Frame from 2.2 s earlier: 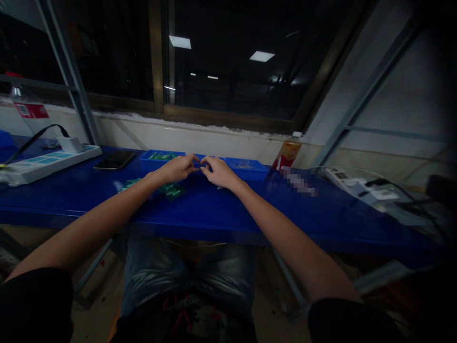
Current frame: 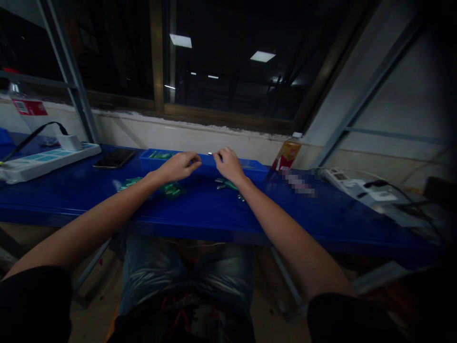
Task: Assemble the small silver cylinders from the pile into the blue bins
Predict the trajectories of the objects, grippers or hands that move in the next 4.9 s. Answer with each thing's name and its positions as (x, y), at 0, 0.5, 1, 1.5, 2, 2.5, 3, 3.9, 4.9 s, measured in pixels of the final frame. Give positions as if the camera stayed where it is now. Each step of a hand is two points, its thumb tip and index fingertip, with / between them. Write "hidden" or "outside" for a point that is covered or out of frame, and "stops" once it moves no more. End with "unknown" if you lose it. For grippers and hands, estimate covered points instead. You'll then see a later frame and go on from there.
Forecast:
small silver cylinder: hidden (228, 181) (208, 172) (205, 164) (205, 163) (205, 161) (206, 160) (205, 158) (216, 155)
left hand: (201, 164)/(201, 163) (202, 171)/(203, 169) (202, 174)/(205, 170) (202, 165)/(202, 166) (204, 165)/(203, 165) (202, 163)/(201, 166) (203, 164)/(204, 158) (202, 159)/(201, 158) (181, 177)/(179, 175)
right hand: (213, 154)/(213, 158) (226, 187)/(221, 185) (210, 173)/(209, 172) (205, 169)/(204, 162) (207, 163)/(207, 166) (205, 164)/(206, 160) (208, 159)/(208, 166) (206, 159)/(206, 163) (216, 154)/(218, 155)

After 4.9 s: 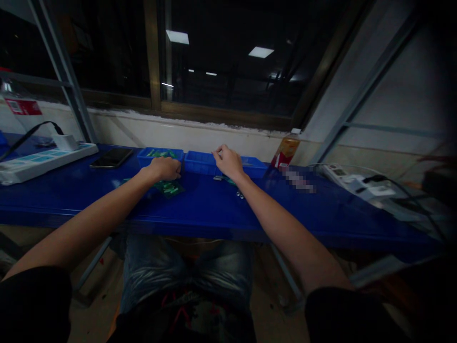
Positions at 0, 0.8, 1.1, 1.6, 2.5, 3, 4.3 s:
small silver cylinder: hidden (196, 167) (198, 163) (199, 160) (197, 160) (196, 161) (201, 156)
left hand: (179, 176)/(177, 173) (192, 164)/(196, 160) (195, 163)/(197, 161) (196, 157)/(195, 163) (197, 158)/(194, 166) (193, 158)/(192, 167) (198, 159)/(200, 155)
right hand: (214, 152)/(216, 153) (198, 171)/(198, 166) (199, 165)/(199, 164) (198, 166)/(198, 160) (198, 164)/(199, 167) (197, 165)/(198, 168) (201, 156)/(201, 164)

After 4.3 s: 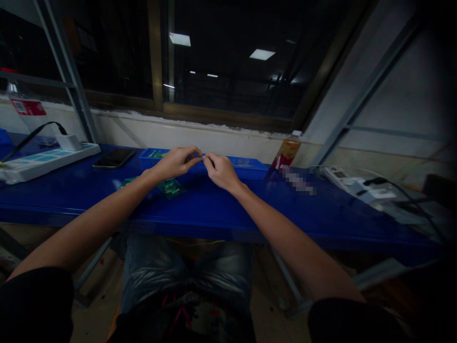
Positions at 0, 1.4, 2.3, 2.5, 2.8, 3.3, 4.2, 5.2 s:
small silver cylinder: hidden hidden (203, 162) (199, 161) (201, 160) (200, 157) (200, 146) (202, 148)
left hand: (200, 160)/(201, 156) (196, 163)/(202, 161) (201, 166)/(205, 162) (198, 162)/(201, 163) (197, 157)/(196, 166) (195, 155)/(198, 155) (195, 142)/(195, 145) (199, 146)/(199, 157)
right hand: (203, 157)/(203, 165) (207, 165)/(204, 160) (206, 159)/(206, 170) (202, 162)/(202, 164) (201, 161)/(199, 163) (199, 161)/(200, 160) (197, 149)/(198, 148) (205, 145)/(206, 155)

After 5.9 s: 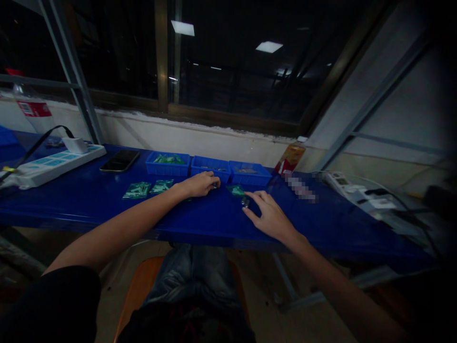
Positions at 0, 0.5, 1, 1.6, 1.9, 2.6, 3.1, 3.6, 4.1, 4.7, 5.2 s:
small silver cylinder: hidden hidden hidden hidden hidden (219, 197) (212, 193) (213, 194) (214, 195) (214, 195) (211, 192)
left hand: (215, 186)/(219, 186) (204, 185)/(209, 184) unknown
right hand: (244, 206)/(244, 194) (207, 194)/(209, 194) (213, 164)/(209, 169) (220, 163)/(210, 169) (218, 162)/(209, 170) (223, 202)/(218, 193) (213, 197)/(212, 188) (209, 196)/(211, 182) (203, 198)/(219, 180) (197, 208)/(203, 187) (202, 219)/(206, 191)

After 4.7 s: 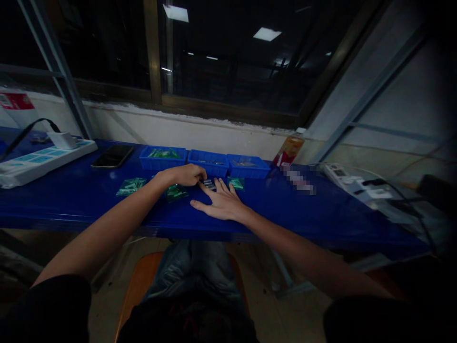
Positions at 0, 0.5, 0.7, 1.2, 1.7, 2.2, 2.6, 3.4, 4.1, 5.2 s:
small silver cylinder: (207, 181) hidden hidden hidden (203, 180) (202, 180) (203, 180) (202, 180) (203, 180) (200, 170)
small silver cylinder: (211, 187) (207, 184) (206, 183) (203, 181) (202, 186) stops
small silver cylinder: (212, 190) (209, 188) (207, 187) (204, 185) (202, 189) stops
left hand: (196, 178)/(205, 180) (213, 180)/(210, 177) (215, 185)/(207, 180) (202, 190)/(202, 180) (196, 185)/(196, 183) (197, 184)/(197, 184) (192, 181)/(192, 185) (203, 192)/(198, 179) (198, 191)/(196, 175) (195, 172)/(195, 171)
right hand: (194, 204)/(200, 183) (199, 215)/(203, 187) (223, 201)/(222, 187) (206, 194)/(202, 179) (205, 191)/(206, 180) (203, 191)/(204, 181) (209, 191)/(211, 183) (195, 196)/(207, 177) (202, 190)/(209, 176) (208, 177)/(203, 166)

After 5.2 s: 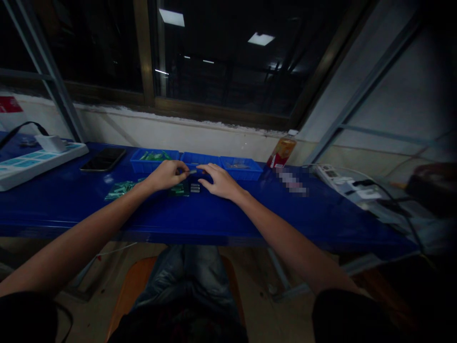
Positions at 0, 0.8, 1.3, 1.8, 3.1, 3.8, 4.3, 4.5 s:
small silver cylinder: (192, 172) (204, 157) (205, 161) (206, 161) (214, 163) hidden hidden hidden
small silver cylinder: (195, 185) (195, 185) (195, 185) (195, 185) (195, 185) (194, 184) (202, 165) (203, 164)
left hand: (188, 175)/(188, 174) (202, 160)/(203, 155) (200, 160)/(202, 159) (203, 165)/(205, 158) (199, 182)/(199, 159) (192, 184)/(192, 183) (200, 165)/(199, 169) (200, 163)/(199, 170)
right hand: (200, 180)/(196, 168) (209, 160)/(209, 161) (206, 163)/(205, 160) (208, 159)/(207, 165) (215, 161)/(215, 162) (215, 162)/(214, 165) (205, 170)/(200, 164) (204, 168)/(202, 165)

